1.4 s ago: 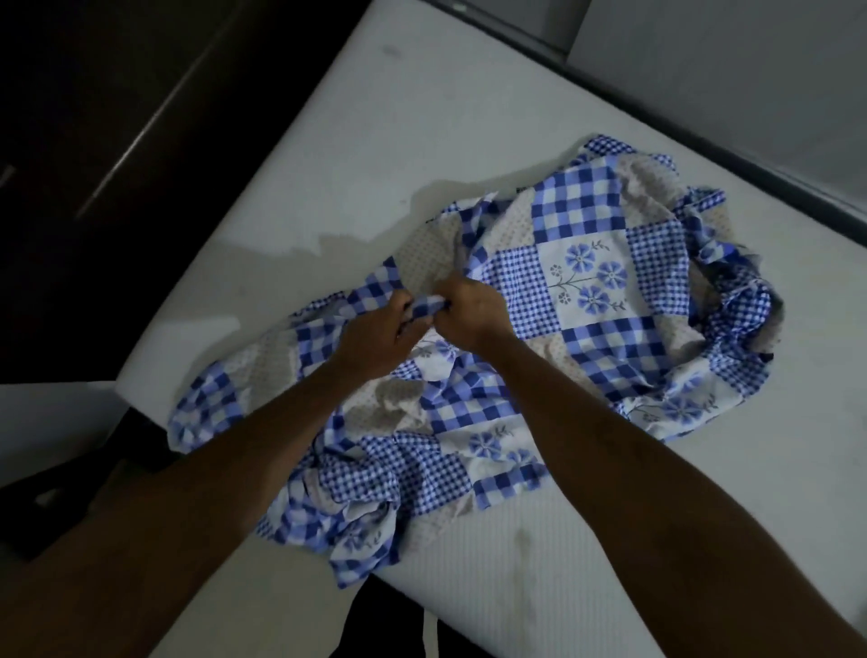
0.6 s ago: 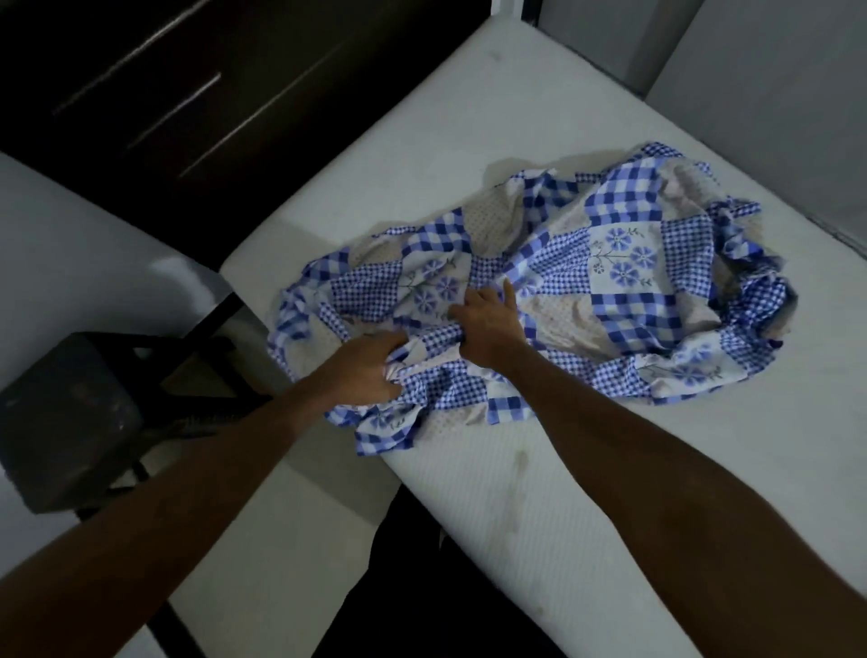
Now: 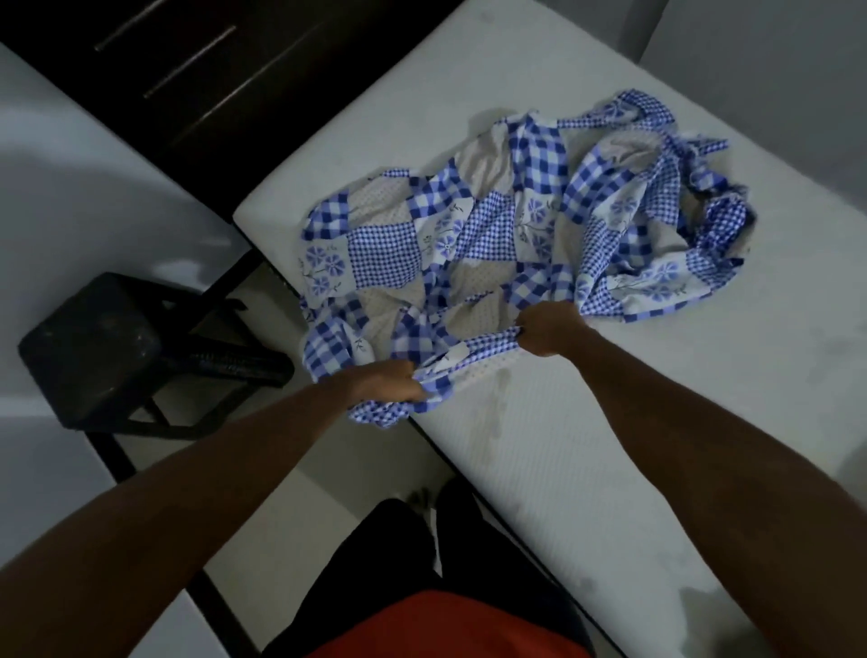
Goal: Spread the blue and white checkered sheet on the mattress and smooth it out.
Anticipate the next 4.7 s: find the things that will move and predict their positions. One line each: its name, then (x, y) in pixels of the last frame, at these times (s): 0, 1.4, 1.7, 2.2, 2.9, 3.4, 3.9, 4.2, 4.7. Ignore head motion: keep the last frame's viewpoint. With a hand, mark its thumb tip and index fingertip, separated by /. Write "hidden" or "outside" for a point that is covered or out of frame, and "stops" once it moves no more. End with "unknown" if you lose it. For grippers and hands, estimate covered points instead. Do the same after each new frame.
blue and white checkered sheet: (508, 251) (588, 396) (610, 380) (593, 349) (647, 318) (663, 326) (707, 312) (716, 318) (742, 350)
left hand: (419, 395)/(396, 380) outside/(652, 647) (676, 575)/(663, 568) (640, 293)/(653, 276) (772, 274)/(804, 245) (744, 251)/(754, 241) (837, 234)/(866, 198) (849, 351)/(842, 324) (847, 518)/(812, 493)
right hand: (518, 332)/(525, 332) (787, 578)/(768, 550) (746, 535)/(736, 508) (679, 341)/(692, 324) outside outside outside outside outside

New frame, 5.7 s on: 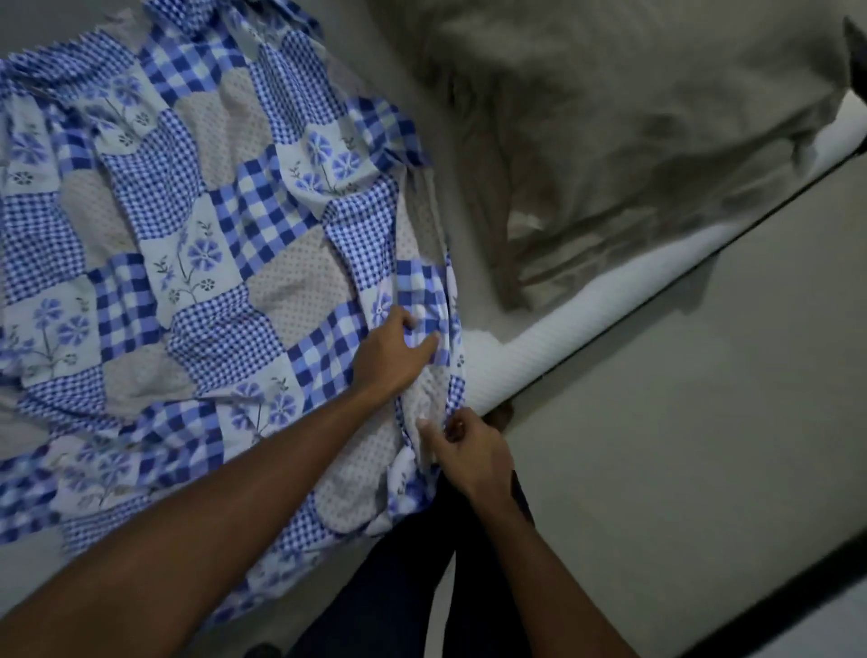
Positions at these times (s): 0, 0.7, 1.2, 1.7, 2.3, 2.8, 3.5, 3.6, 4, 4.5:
blue and white checkered sheet: (217, 292) (276, 341) (296, 331) (302, 320) (265, 340) (233, 365) (38, 475) (21, 488) (18, 507) outside
left hand: (435, 332)/(412, 332) (564, 382)/(575, 376) (497, 346)/(501, 310) (533, 318)/(534, 304) (407, 372)/(409, 359) (115, 613)/(95, 606) outside outside outside outside
right hand: (426, 421)/(454, 439) (607, 424)/(602, 437) (566, 397)/(576, 382) (590, 360)/(586, 369) (454, 405)/(452, 414) (232, 538)/(247, 537) (15, 592)/outside (0, 600)/outside outside outside/(21, 633)

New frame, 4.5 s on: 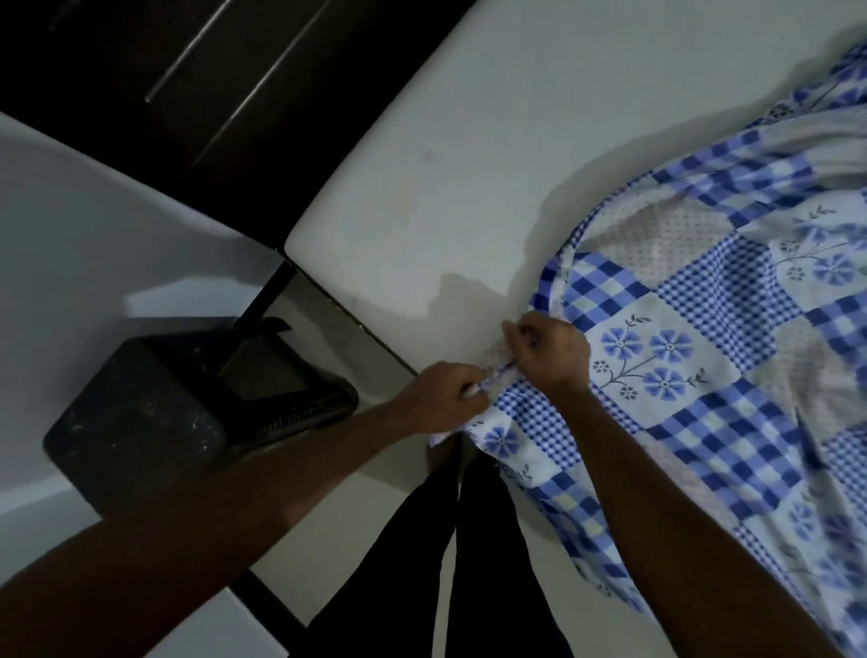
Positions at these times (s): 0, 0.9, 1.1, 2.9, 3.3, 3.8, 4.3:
blue and white checkered sheet: (718, 346) outside outside outside (798, 430) (565, 347) (482, 286)
left hand: (485, 389)/(461, 394) (621, 433)/(601, 413) (562, 385)/(530, 353) (440, 326)/(429, 315) (453, 367)/(449, 361) (337, 285)/(336, 276) (285, 251)/(285, 194)
right hand: (507, 322)/(521, 340) (829, 578)/(823, 555) (830, 562)/(810, 555) outside/(774, 621) (546, 379)/(526, 312) (420, 244)/(432, 237) (360, 180)/(350, 166)

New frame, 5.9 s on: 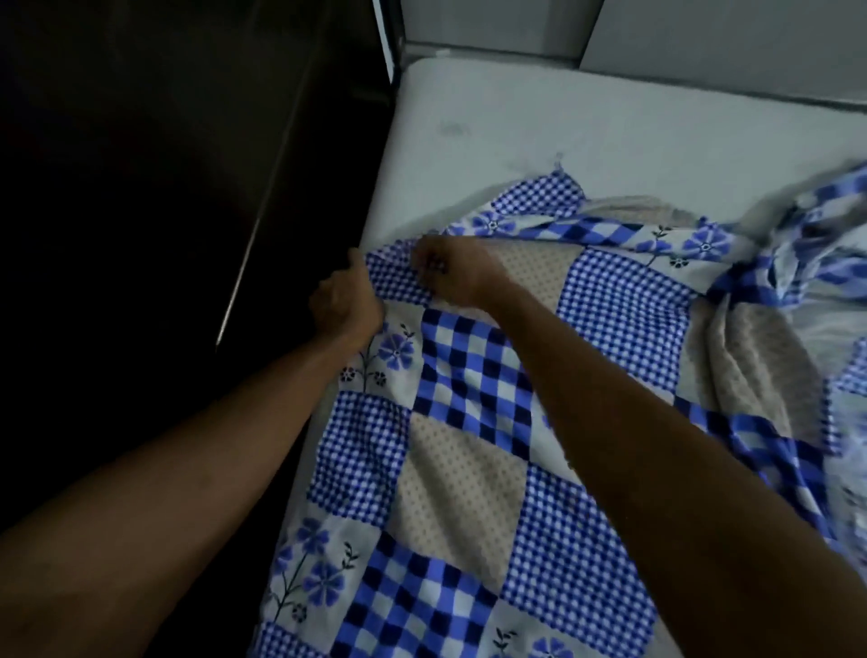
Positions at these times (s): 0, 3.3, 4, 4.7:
blue and white checkered sheet: (569, 421) (521, 227) (533, 281) (511, 378)
left hand: (365, 290)/(356, 262) (408, 68)/(414, 70) (368, 144)/(367, 139) (281, 447)/(275, 456)
right hand: (428, 269)/(422, 265) (449, 87)/(456, 65) (425, 212)/(437, 185) (345, 420)/(353, 382)

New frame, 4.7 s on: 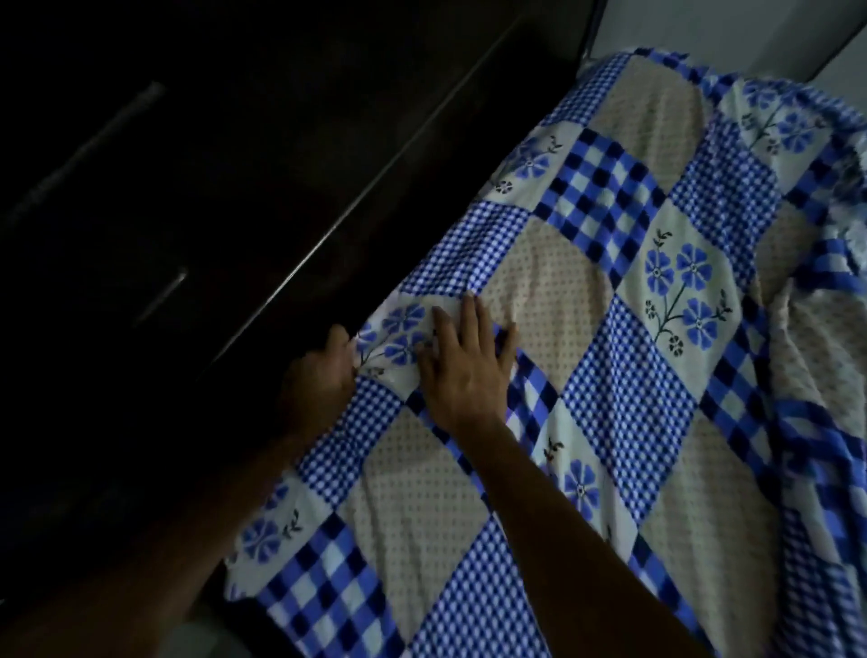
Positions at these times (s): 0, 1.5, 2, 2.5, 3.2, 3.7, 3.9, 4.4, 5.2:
blue and white checkered sheet: (610, 373) (489, 512) (503, 510) (517, 500) (613, 575) (803, 644) (830, 645) outside outside
right hand: (423, 344)/(442, 314) (260, 506)/(278, 456) (267, 504)/(277, 466) (228, 570)/(232, 524) outside outside outside outside outside

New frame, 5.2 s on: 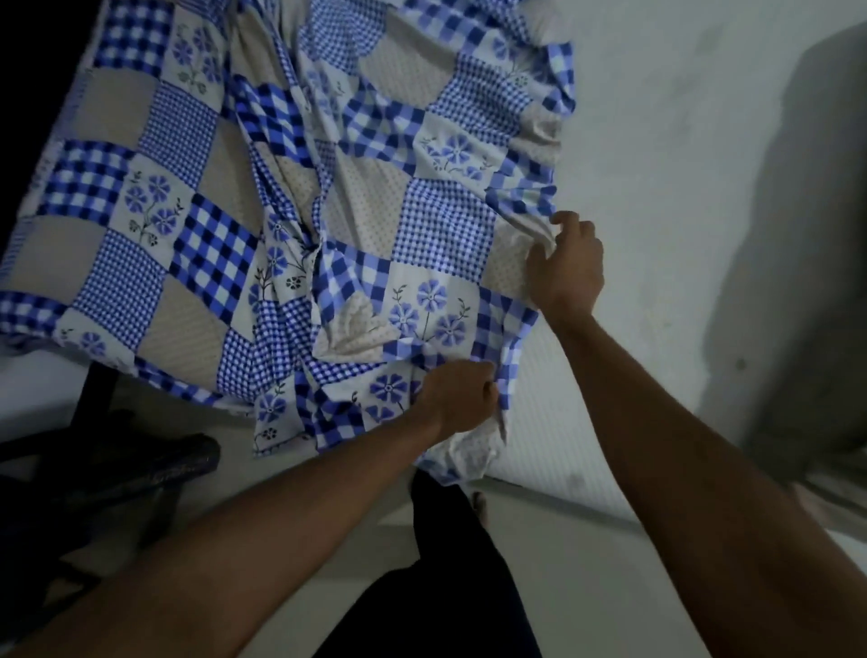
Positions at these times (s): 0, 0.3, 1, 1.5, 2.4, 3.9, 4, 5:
blue and white checkered sheet: (312, 217) (311, 253) (332, 230) (351, 245) (421, 245) (437, 200) (435, 199) (564, 151)
left hand: (492, 378)/(479, 388) (374, 358)/(331, 350) (512, 320)/(488, 334) (658, 420)/(628, 436) (627, 360)/(626, 366) (517, 76)/(501, 96) (504, 69)/(486, 89) (725, 28)/(701, 1)
right hand: (543, 247)/(554, 225) (403, 362)/(414, 318) (559, 348)/(559, 356) (531, 283)/(539, 244) (692, 316)/(702, 287) (578, 157)/(602, 130) (551, 143)/(579, 106) (737, 38)/(735, 42)

